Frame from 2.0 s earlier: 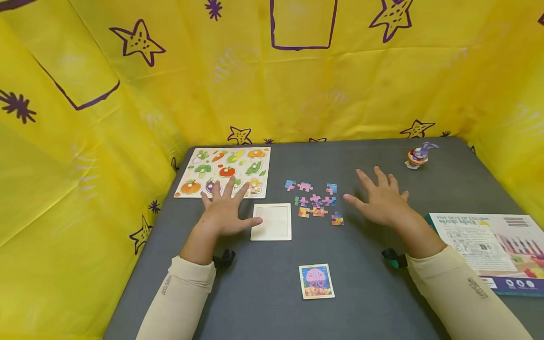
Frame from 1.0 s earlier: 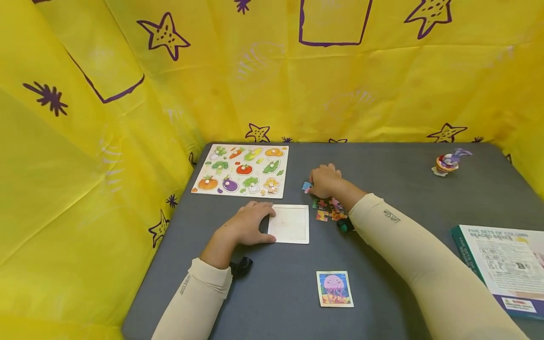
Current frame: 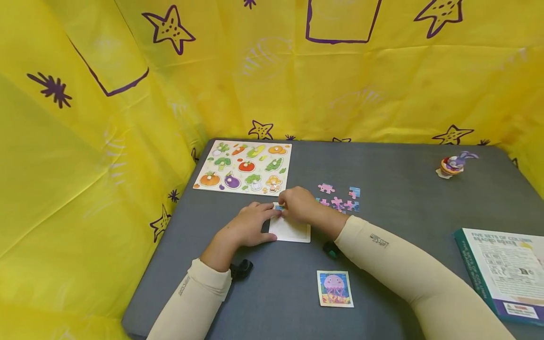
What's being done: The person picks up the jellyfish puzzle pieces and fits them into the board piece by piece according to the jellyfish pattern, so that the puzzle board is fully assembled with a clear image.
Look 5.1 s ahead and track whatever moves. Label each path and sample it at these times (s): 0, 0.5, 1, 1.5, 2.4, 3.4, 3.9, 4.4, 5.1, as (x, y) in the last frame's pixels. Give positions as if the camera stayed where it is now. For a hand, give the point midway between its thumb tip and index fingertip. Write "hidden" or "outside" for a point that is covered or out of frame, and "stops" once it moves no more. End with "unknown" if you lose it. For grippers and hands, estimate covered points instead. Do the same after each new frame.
pink jellyfish head puzzle piece: (326, 188) (326, 188) (326, 187) (307, 196) (290, 211) stops
blue corner puzzle piece with pink edge: (354, 192) (354, 192) (354, 192) (354, 192) (354, 192) (355, 191) (355, 191) (319, 203) (304, 210)
left hand: (276, 227) (275, 227) (279, 225) (280, 227) (284, 225) (286, 221) (289, 225) stops
right hand: (278, 211) (292, 200) (326, 189) (309, 197) (294, 206) (338, 193) (353, 194) (315, 206) (300, 211)

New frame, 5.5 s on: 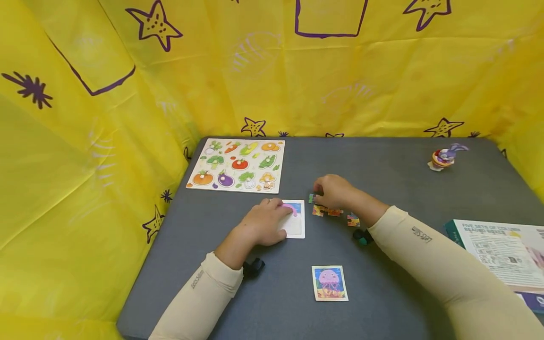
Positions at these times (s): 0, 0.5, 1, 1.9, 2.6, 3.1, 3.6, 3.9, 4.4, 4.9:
green and purple edge puzzle piece: (313, 198) (314, 198) (285, 212) (274, 216) stops
left hand: (286, 222) (282, 219) (268, 217) (267, 211) (268, 212) (268, 212) (267, 211) (273, 210) (279, 212) (278, 213)
right hand: (312, 198) (317, 199) (289, 211) (276, 214) (277, 214) (277, 212) (277, 209) (300, 196) (331, 199) (332, 200)

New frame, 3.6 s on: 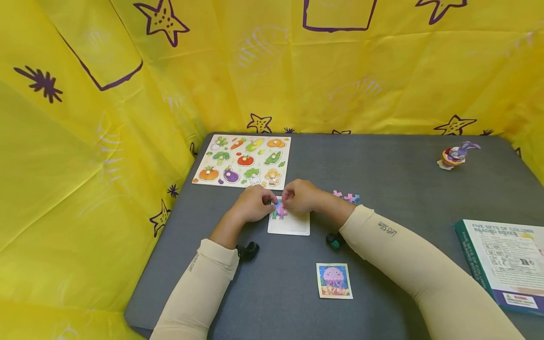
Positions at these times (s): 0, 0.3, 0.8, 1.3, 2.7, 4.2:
pink center puzzle piece: (337, 194) (337, 194) (337, 195) (338, 196) (287, 212) (291, 214)
left hand: (272, 208) (278, 206) (284, 209) (283, 209) (283, 209) (292, 213)
right hand: (283, 206) (306, 193) (337, 197) (338, 197) (288, 212) (347, 197)

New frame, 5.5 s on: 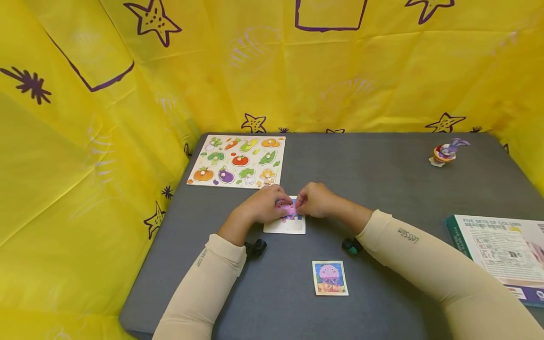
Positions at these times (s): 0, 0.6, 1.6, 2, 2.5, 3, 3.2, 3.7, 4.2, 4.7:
orange and yellow corner puzzle piece: hidden hidden (319, 205) (317, 207) (286, 217) (272, 223) (273, 224) (274, 224) (273, 225) hidden
left hand: (287, 210) (288, 209) (288, 209) (277, 212) (268, 226) (268, 222) (267, 222) (268, 222) (270, 219) (275, 222)
right hand: (294, 214) (299, 209) (318, 205) (316, 203) (286, 213) (272, 221) (273, 218) (275, 216) (308, 202) (334, 209)

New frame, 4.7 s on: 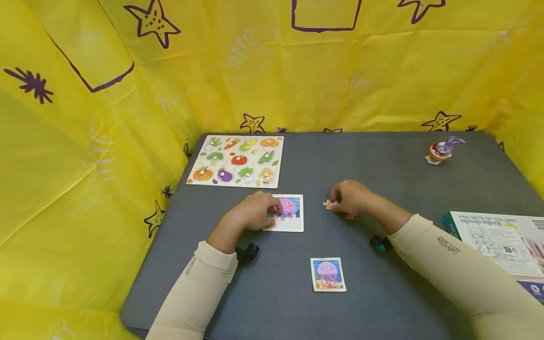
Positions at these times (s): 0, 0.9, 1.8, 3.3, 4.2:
orange and pink edge puzzle piece: (331, 204) (281, 220) (282, 222) (286, 223) hidden
orange and blue corner puzzle piece: (351, 216) (351, 216) (351, 216) (328, 209) (294, 220)
left hand: (273, 220) (271, 223) (273, 219) (288, 221) (288, 221)
right hand: (331, 207) (285, 221) (289, 217) (326, 207) (295, 217)

